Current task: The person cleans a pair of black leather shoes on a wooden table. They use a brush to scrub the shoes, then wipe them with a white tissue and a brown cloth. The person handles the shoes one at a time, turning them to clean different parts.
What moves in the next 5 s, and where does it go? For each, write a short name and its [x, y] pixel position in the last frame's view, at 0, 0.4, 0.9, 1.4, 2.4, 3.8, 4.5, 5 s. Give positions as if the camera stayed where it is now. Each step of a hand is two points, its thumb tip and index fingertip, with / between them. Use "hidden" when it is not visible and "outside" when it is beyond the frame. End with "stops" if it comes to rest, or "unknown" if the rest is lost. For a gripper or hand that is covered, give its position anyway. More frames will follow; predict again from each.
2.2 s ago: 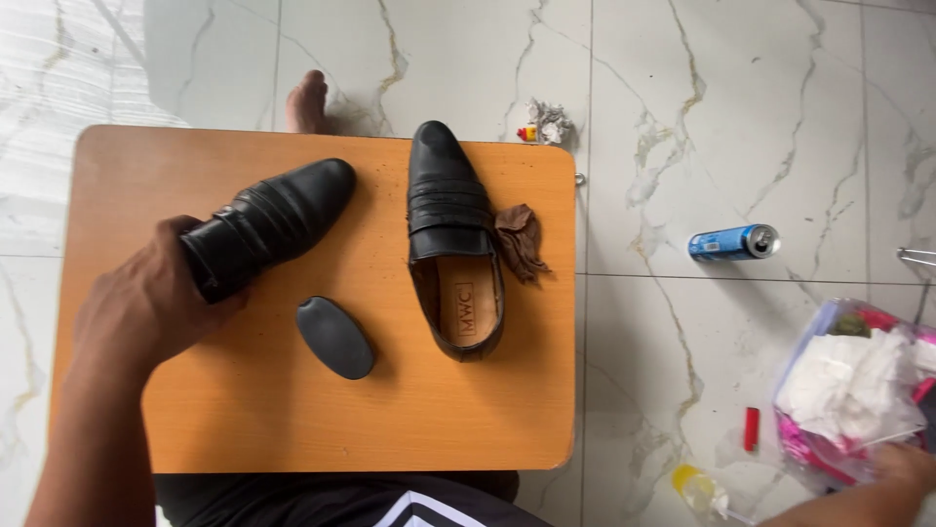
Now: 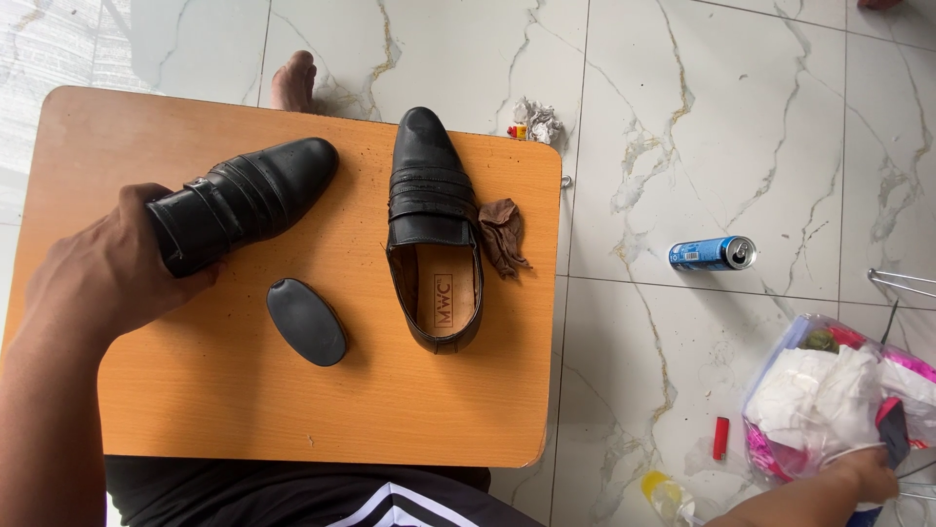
black leather loafer: [234, 208] [236, 207] [237, 213] [104, 267] [104, 267] [116, 234] [167, 222] [146, 205]
black leather loafer: [434, 228] [434, 228] [434, 228] [434, 228] [455, 226] [424, 220] stops
white tissue: hidden hidden hidden hidden [414, 433] [249, 459] stops
brown cloth: [503, 236] [503, 236] [503, 236] [503, 236] [503, 236] [518, 228] [248, 199] [223, 204]
left hand: [205, 275]/[142, 214] [210, 273]/[145, 218] [223, 275]/[167, 218] [366, 275]/[332, 168] [456, 235]/[472, 213] [284, 249]/[232, 153] [293, 251]/[241, 198] [281, 253]/[241, 207]

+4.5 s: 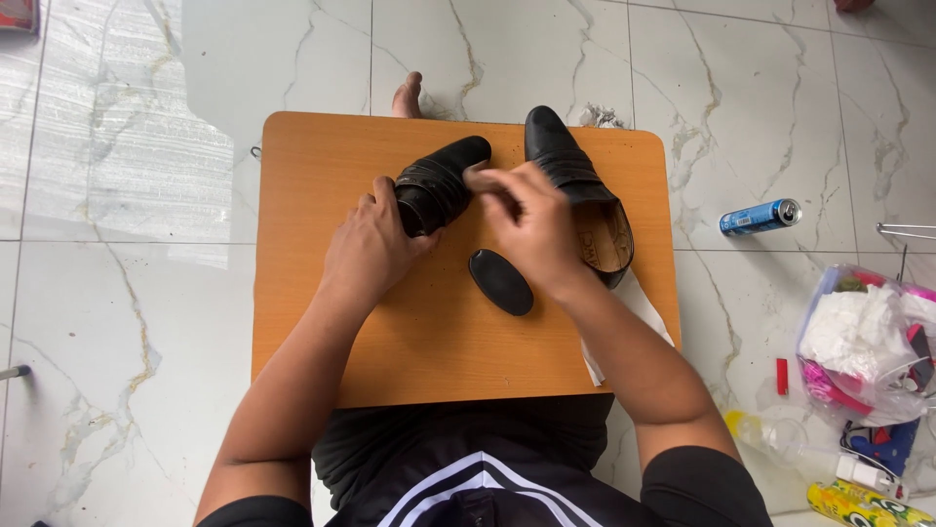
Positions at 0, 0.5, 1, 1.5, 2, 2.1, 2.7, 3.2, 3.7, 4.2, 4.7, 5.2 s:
black leather loafer: [424, 198] [417, 184] [408, 195] [393, 180] [395, 207] [392, 216] [437, 187] [424, 204] [423, 199] [433, 190] [454, 199] [435, 194]
white tissue: [632, 319] [632, 319] [632, 319] [632, 319] [632, 319] [632, 319] [632, 319] [632, 319] [632, 319] [632, 319] [621, 336] [484, 189]
brown cloth: [478, 179] [420, 194] [477, 153] [460, 163] [423, 225] [419, 236] [423, 196] [511, 137] [601, 128] [633, 171] stops
left hand: [432, 240]/[384, 199] [423, 242]/[387, 206] [434, 233]/[385, 203] [423, 215]/[375, 195] [396, 193]/[377, 183] [398, 214]/[377, 186] [421, 247]/[412, 178] [419, 244]/[414, 172] [421, 244]/[414, 171] [413, 238]/[408, 170] [413, 232]/[407, 168] [413, 229]/[406, 173]
right hand: [486, 200]/[474, 179] [427, 206]/[421, 192] [485, 158]/[487, 146] [466, 179]/[468, 165] [427, 237]/[432, 220] [428, 243]/[427, 225] [434, 205]/[427, 192] [517, 151]/[522, 138] [615, 138]/[608, 116] [669, 246]/[674, 226] [615, 369]/[617, 350] [482, 223]/[455, 195]

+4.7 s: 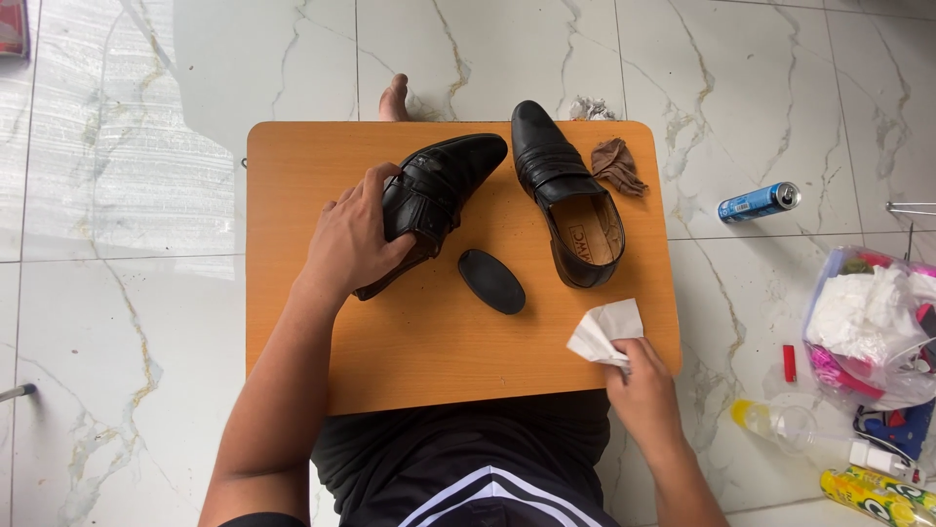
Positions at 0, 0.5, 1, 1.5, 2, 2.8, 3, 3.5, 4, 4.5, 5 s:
black leather loafer: [427, 202] [410, 200] [421, 205] [419, 211] [420, 224] [389, 219] [391, 219] [393, 218] [399, 210] [388, 163] [413, 187]
white tissue: [607, 332] [450, 191] [411, 165] [414, 168] [418, 181] [440, 169] [431, 163] [426, 156] [460, 139] [426, 176] [470, 136]
black oval shoe brush: [491, 281] [491, 281] [491, 281] [491, 281] [491, 281] [475, 311] stops
left hand: [399, 236]/[389, 172] [400, 233]/[390, 177] [400, 228]/[387, 192] [395, 237]/[377, 194] [398, 246]/[373, 192] [363, 225]/[362, 187] [366, 226]/[372, 193] [367, 231]/[370, 197] [369, 218]/[375, 199] [372, 203]/[380, 205] [389, 212]/[392, 188]
right hand: [612, 365]/[614, 345] [467, 224]/[436, 197] [416, 236]/[386, 197] [414, 230]/[386, 197] [413, 233]/[384, 199] [421, 220]/[410, 182] [417, 209]/[406, 175] [424, 194]/[410, 163] [455, 176]/[452, 148] [428, 239]/[405, 197] [462, 194]/[456, 169]

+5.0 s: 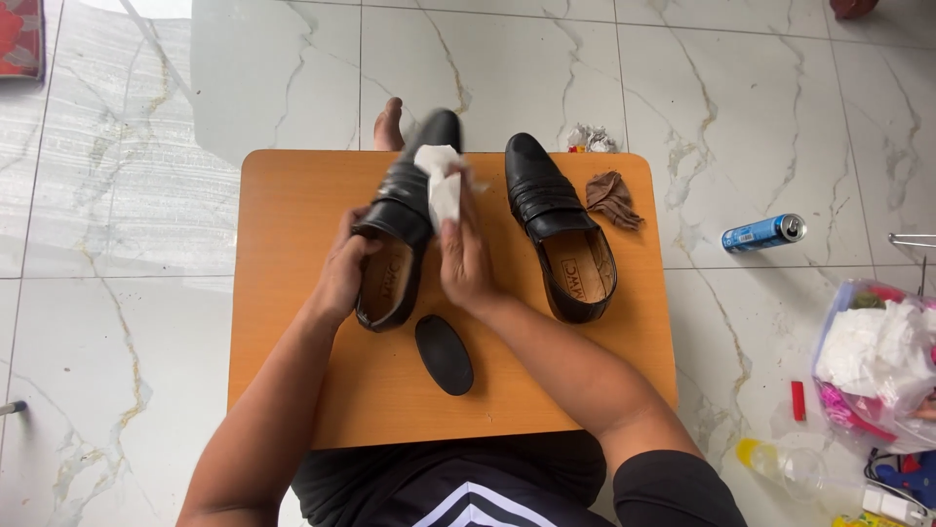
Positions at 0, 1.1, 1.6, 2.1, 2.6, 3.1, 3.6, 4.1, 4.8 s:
black leather loafer: [402, 217] [424, 220] [365, 189] [409, 211] [423, 252] [416, 256] [380, 208] [334, 184] [322, 186]
white tissue: [440, 181] [489, 171] [436, 171] [445, 177] [486, 157] [481, 162] [413, 196] [359, 240] [400, 208]
left hand: [377, 242]/[382, 217] [396, 256]/[390, 212] [351, 236]/[332, 200] [394, 265]/[379, 214] [389, 285]/[392, 228] [385, 279]/[392, 229] [358, 246]/[348, 211] [314, 226]/[327, 216] [318, 227]/[362, 205]
right hand: [448, 226]/[443, 201] [492, 187]/[488, 165] [462, 214]/[453, 186] [456, 210]/[453, 166] [497, 190]/[495, 166] [492, 190]/[487, 165] [431, 238]/[412, 217] [388, 280]/[363, 260] [382, 282]/[390, 240]

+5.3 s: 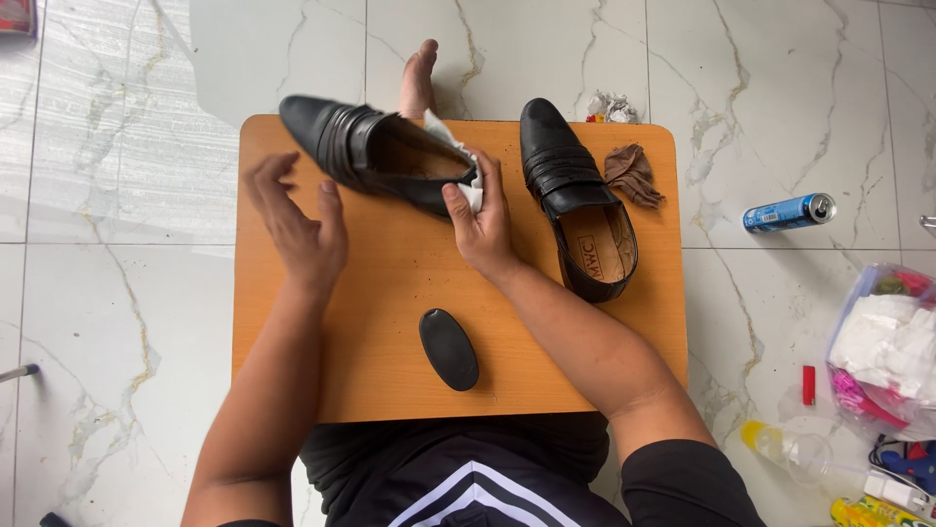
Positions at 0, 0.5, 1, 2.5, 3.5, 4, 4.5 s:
black leather loafer: [374, 151] [374, 196] [382, 202] [369, 184] [371, 203] [392, 210] [392, 210]
white tissue: [459, 158] [449, 142] [455, 136] [386, 207] [394, 201] [373, 349] [641, 355]
left hand: [335, 179]/[303, 148] [364, 191]/[335, 163] [410, 246]/[374, 156] [337, 175]/[340, 171] [368, 207]/[359, 152] [381, 191]/[370, 169] [545, 301]/[592, 254]
right hand: [444, 184]/[457, 147] [498, 161]/[468, 156] [513, 172]/[486, 165] [381, 278]/[356, 240] [386, 282]/[356, 256] [447, 324]/[398, 323] [668, 290]/[659, 286]

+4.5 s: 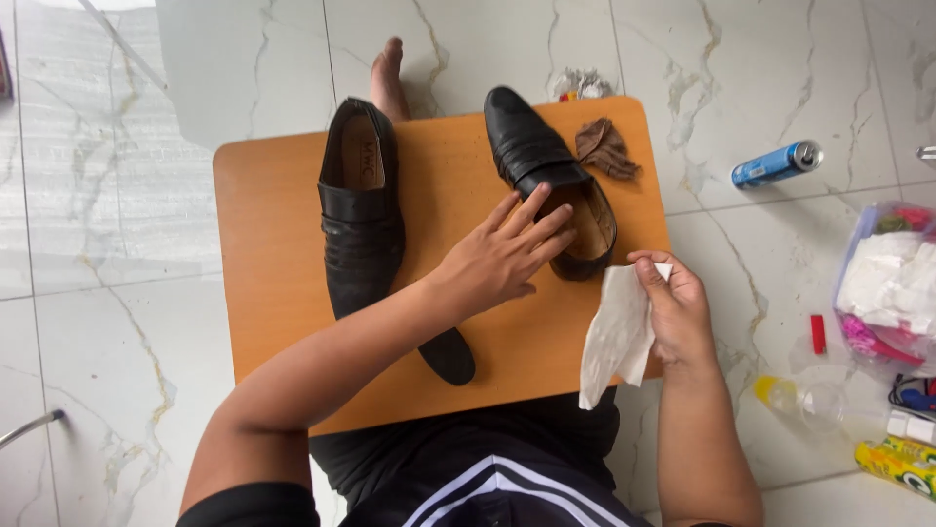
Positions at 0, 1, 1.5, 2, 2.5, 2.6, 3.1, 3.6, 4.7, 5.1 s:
black leather loafer: [360, 215] [360, 215] [319, 193] [357, 256] [377, 235] [376, 236] [372, 240] [371, 232] [368, 220] [372, 223]
black leather loafer: [550, 181] [535, 181] stops
white tissue: [620, 328] [615, 286] stops
brown cloth: [605, 148] [605, 148] [614, 135] [431, 227] [427, 191] [438, 186] [431, 187] [424, 188] [358, 265] [411, 193]
left hand: [521, 284]/[560, 232] [523, 253]/[554, 221] [328, 172]/[307, 151] [363, 317]/[351, 245] [332, 238]/[344, 197] [331, 236]/[351, 201] [324, 241]/[347, 211] [320, 231]/[342, 201] stops
right hand: [644, 260]/[637, 257] [626, 173]/[631, 150] [618, 151]/[616, 132] [442, 243]/[428, 210] [432, 210]/[426, 185] [440, 209]/[436, 185] [439, 216]/[430, 197] [432, 215]/[422, 198] [363, 285]/[365, 273] [418, 215]/[409, 192]

